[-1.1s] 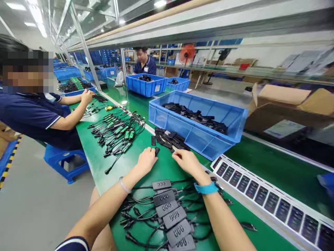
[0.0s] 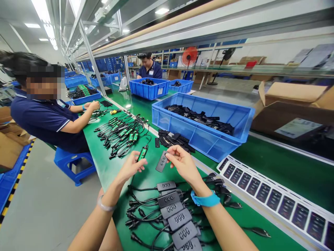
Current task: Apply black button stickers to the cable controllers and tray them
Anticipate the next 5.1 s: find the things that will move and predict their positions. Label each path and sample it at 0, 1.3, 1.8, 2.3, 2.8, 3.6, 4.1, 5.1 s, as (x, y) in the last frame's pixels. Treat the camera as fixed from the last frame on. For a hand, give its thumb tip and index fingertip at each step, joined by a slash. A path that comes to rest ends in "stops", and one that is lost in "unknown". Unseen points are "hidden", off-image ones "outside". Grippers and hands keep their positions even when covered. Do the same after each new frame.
cable controller with green circuit board: (142, 154) (160, 164) (166, 178) (168, 185) stops
black controller cover: (162, 162) (160, 163) (166, 177) (168, 185) stops
cable controller with green circuit board: hidden hidden hidden hidden hidden (153, 158) (158, 167) (165, 176)
black controller cover: hidden hidden hidden hidden (188, 149) (163, 163) (159, 166) (165, 175)
left hand: (146, 159)/(143, 155) (160, 172)/(164, 172) (163, 183)/(163, 176) (149, 161)/(150, 153) (138, 140)/(136, 139) (162, 172)/(160, 159) (166, 182)/(164, 162) (162, 179)/(165, 170)
right hand: (165, 153)/(168, 154) (165, 155)/(161, 158) (207, 137)/(210, 141) (187, 157)/(182, 149) (187, 147)/(184, 144) (168, 157)/(168, 153) (163, 158)/(166, 160) (194, 140)/(193, 142)

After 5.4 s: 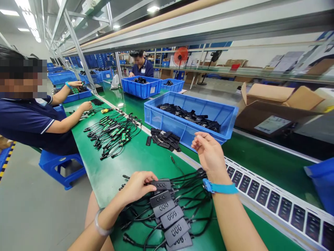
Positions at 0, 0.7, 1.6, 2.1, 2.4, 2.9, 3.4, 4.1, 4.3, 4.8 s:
cable controller with green circuit board: hidden hidden (131, 147) (148, 159) (151, 163) (151, 162) (151, 163) (158, 179) (167, 203) (170, 210)
black controller cover: hidden hidden (161, 151) (153, 163) (152, 163) (151, 160) (151, 162) (158, 178) (167, 203) (170, 210)
left hand: (157, 189)/(160, 184) (128, 140)/(123, 136) (136, 152)/(134, 146) (156, 178)/(158, 164) (159, 177)/(159, 167) (156, 172)/(158, 165) (154, 171)/(157, 158) (156, 186)/(156, 175) (166, 214)/(164, 200) (133, 153)/(131, 149)
right hand: (196, 135)/(194, 135) (168, 155)/(163, 149) (167, 156)/(164, 152) (158, 155)/(157, 152) (156, 155)/(158, 155) (156, 154)/(154, 150) (156, 158)/(150, 154) (203, 133)/(201, 133) (207, 134)/(209, 135) (167, 159)/(166, 159)

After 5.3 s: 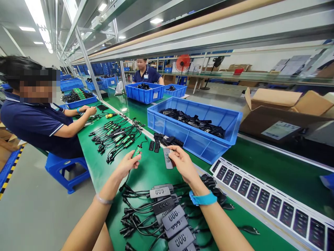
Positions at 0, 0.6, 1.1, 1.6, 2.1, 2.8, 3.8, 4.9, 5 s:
cable controller with green circuit board: (137, 153) (151, 164) (153, 166) (157, 174) (170, 206) stops
black controller cover: (168, 158) (154, 167) (153, 165) (157, 172) (170, 206) stops
cable controller with green circuit board: hidden hidden hidden hidden hidden hidden (154, 166) (162, 188) (164, 192)
black controller cover: hidden hidden hidden hidden hidden (181, 155) (158, 169) (162, 187) (164, 192)
left hand: (142, 155)/(141, 155) (161, 183)/(161, 165) (156, 177)/(159, 167) (157, 185)/(161, 175) (172, 227)/(166, 208) (132, 149)/(128, 145) (163, 186)/(164, 169) (158, 196)/(159, 187) (161, 201)/(162, 193)
right hand: (169, 153)/(166, 149) (158, 160)/(160, 156) (157, 160)/(151, 158) (180, 151)/(172, 147) (194, 145)/(198, 141) (177, 154)/(175, 151) (163, 159)/(163, 159) (205, 139)/(209, 140) (203, 141)/(204, 142)

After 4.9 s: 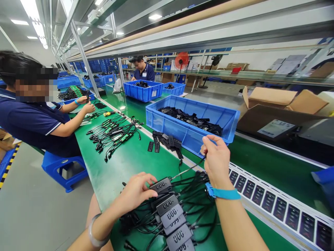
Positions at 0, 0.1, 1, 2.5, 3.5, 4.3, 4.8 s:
cable controller with green circuit board: (161, 186) (163, 190) (161, 194) (161, 194) hidden hidden hidden
black controller cover: (161, 185) (163, 190) (161, 194) (161, 194) hidden hidden hidden
cable controller with green circuit board: hidden hidden (118, 138) (158, 168) (164, 197) stops
black controller cover: hidden hidden (172, 149) (158, 167) (164, 197) stops
cable controller with green circuit board: hidden hidden hidden (116, 144) (116, 144) (125, 142) (151, 157)
black controller cover: hidden hidden hidden hidden hidden (173, 143) (155, 157)
left hand: (157, 194)/(157, 185) (159, 199)/(161, 191) (127, 144)/(126, 142) (158, 176)/(163, 176) (130, 153)/(131, 143) (129, 141)/(132, 142) (160, 170)/(159, 157)
right hand: (203, 137)/(207, 138) (201, 139)/(203, 140) (175, 153)/(173, 147) (165, 156)/(160, 157) (173, 156)/(172, 150) (177, 147)/(176, 143) (162, 160)/(159, 159)

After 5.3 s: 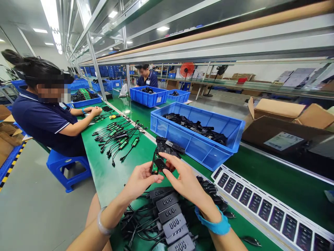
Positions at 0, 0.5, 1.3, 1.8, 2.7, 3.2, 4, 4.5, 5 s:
cable controller with green circuit board: (156, 166) (156, 168) (158, 172) (160, 190) (160, 199) stops
black controller cover: (161, 165) (159, 168) (158, 171) (160, 190) (160, 199) stops
cable controller with green circuit board: (136, 142) (136, 142) (136, 142) (136, 142) (136, 142) (132, 143) (162, 166) stops
black controller cover: hidden hidden hidden hidden (174, 156) (172, 157) (164, 168) (162, 166) (161, 166)
left hand: (165, 177)/(165, 167) (166, 181)/(166, 169) (155, 178)/(157, 169) (159, 185)/(158, 194) (144, 159)/(144, 158) (138, 142)/(137, 142) (168, 185)/(169, 168) (160, 174)/(164, 173) (158, 174)/(160, 167)
right hand: (166, 168)/(159, 155) (162, 165)/(164, 159) (188, 149)/(187, 150) (214, 145)/(210, 157) (175, 166)/(170, 163) (175, 159)/(175, 153) (168, 161)/(171, 159) (168, 161)/(163, 161) (182, 151)/(176, 148)

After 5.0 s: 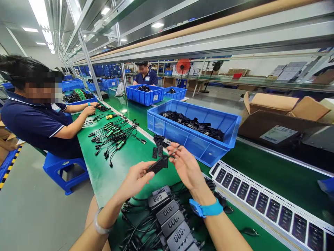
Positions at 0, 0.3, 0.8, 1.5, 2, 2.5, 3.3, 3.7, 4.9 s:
cable controller with green circuit board: (158, 166) (159, 186) (159, 192) (159, 192) hidden hidden hidden hidden hidden
black controller cover: (158, 165) (159, 185) (159, 192) (159, 192) hidden hidden hidden hidden hidden
cable controller with green circuit board: hidden hidden hidden (140, 153) (152, 165) (152, 169) (153, 174) (162, 186) (156, 177)
black controller cover: hidden (165, 161) (166, 160) (164, 161) (155, 166) (153, 169) (153, 174) (162, 186) (156, 177)
left hand: (156, 174)/(158, 166) (155, 189)/(157, 185) (135, 159)/(134, 152) (145, 158)/(143, 155) (159, 181)/(160, 166) (157, 179)/(159, 171) (151, 180)/(154, 173) (160, 199)/(165, 183) (139, 157)/(139, 158)
right hand: (178, 150)/(172, 147) (195, 146)/(199, 143) (164, 167)/(161, 165) (168, 153)/(167, 153) (160, 158)/(162, 158) (156, 162)/(160, 161) (181, 148)/(179, 148) (186, 158)/(182, 152) (184, 155)/(178, 147)

